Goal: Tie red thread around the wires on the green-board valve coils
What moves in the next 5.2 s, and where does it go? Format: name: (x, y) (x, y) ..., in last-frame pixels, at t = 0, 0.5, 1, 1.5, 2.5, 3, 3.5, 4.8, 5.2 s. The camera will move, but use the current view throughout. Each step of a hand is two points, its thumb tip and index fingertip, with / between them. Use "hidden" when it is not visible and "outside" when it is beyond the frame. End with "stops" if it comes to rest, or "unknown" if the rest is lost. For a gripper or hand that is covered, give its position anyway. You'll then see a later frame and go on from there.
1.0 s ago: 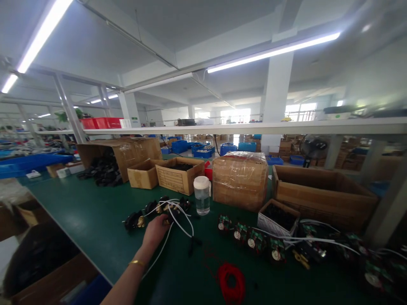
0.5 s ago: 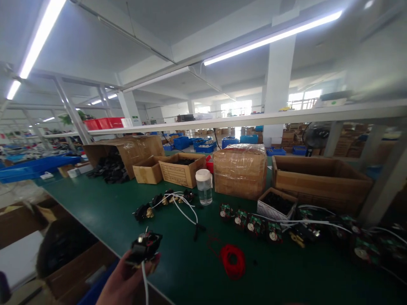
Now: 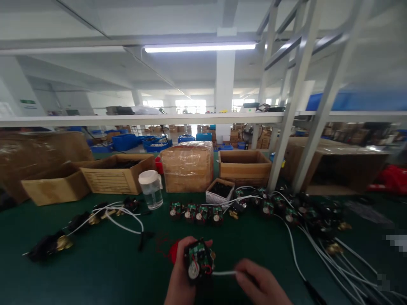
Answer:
green-board valve coil with white cable: (198, 260) (233, 248) (223, 249) stops
short piece of red thread: hidden hidden hidden hidden hidden hidden (160, 247) (202, 245) (215, 231)
left hand: (207, 262)/(194, 241) (221, 250)/(232, 233) (225, 269)/(217, 236) (232, 265)/(221, 239) (153, 247)/(153, 252) (158, 246)/(153, 247) (160, 242)/(158, 244) (205, 267)/(208, 246) (183, 255)/(188, 253)

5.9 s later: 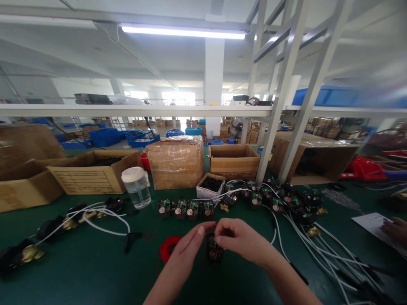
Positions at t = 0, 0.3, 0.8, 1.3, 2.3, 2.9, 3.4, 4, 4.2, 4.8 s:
short piece of red thread: (213, 234) (217, 240) (221, 243) (220, 253) (217, 244) (215, 239) (215, 237) stops
left hand: (205, 229)/(212, 227) (209, 230)/(221, 244) (216, 243)/(216, 243) (216, 254)/(215, 259) (208, 243)/(211, 247) (206, 237)/(209, 240) (206, 237)/(208, 240) (207, 237)/(208, 239) (207, 237)/(208, 240) (211, 235)/(208, 236)
right hand: (219, 242)/(218, 243) (222, 243)/(222, 244) (225, 236)/(225, 245) (226, 256)/(226, 256) (226, 244)/(224, 247) (226, 238)/(223, 242) (224, 236)/(221, 242) (221, 237)/(218, 235) stops

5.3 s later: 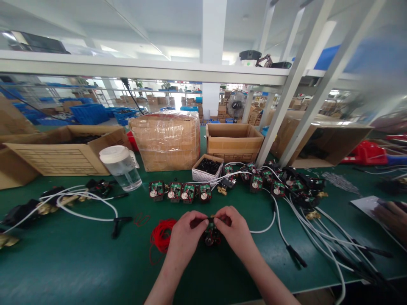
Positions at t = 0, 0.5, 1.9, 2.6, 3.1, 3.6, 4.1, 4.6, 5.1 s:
short piece of red thread: (211, 220) (213, 222) (205, 222) (202, 227) (203, 229) (203, 228) (205, 219) (209, 222) (209, 222)
left hand: (206, 221)/(207, 222) (206, 221)/(207, 222) (204, 225)/(204, 219) (204, 231)/(201, 224) (207, 234)/(202, 228) (204, 231)/(202, 237) (204, 224)/(204, 218) (205, 224)/(207, 222) (207, 222)/(209, 220)
right hand: (217, 221)/(216, 221) (221, 225)/(218, 220) (209, 219)/(208, 221) (207, 224)/(204, 222) (207, 224)/(205, 223) (207, 225)/(206, 223) (209, 214)/(208, 218) (217, 223)/(215, 221) (213, 224)/(212, 221)

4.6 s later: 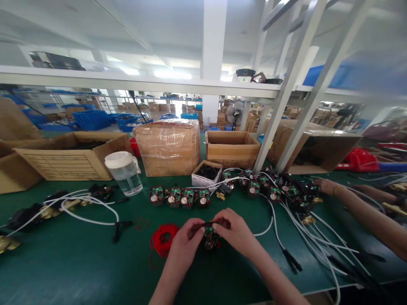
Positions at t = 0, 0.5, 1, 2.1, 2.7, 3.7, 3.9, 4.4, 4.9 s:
left hand: (205, 227)/(207, 225) (206, 225)/(208, 223) (207, 225)/(209, 224) (207, 225)/(209, 224) (203, 230)/(207, 222) (203, 237)/(203, 225) (204, 237)/(204, 225) (205, 248)/(205, 228) (208, 249)/(206, 227)
right hand: (216, 226)/(214, 225) (212, 228)/(211, 225) (217, 223)/(216, 225) (218, 220)/(217, 225) (220, 227)/(216, 223) (223, 230)/(216, 224) (222, 231)/(216, 224) (225, 246)/(216, 223) (224, 249)/(215, 223)

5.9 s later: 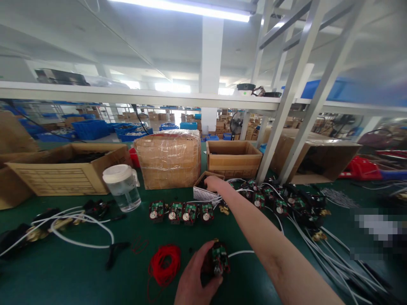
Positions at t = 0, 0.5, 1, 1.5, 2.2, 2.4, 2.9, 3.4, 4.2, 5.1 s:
small black plastic part: hidden hidden (229, 240) hidden hidden hidden hidden hidden hidden (224, 262)
right hand: (202, 188)/(203, 185) (210, 179)/(213, 182) (229, 236)/(230, 235) outside outside (366, 257)/(361, 268) (276, 300)/(269, 293) unknown

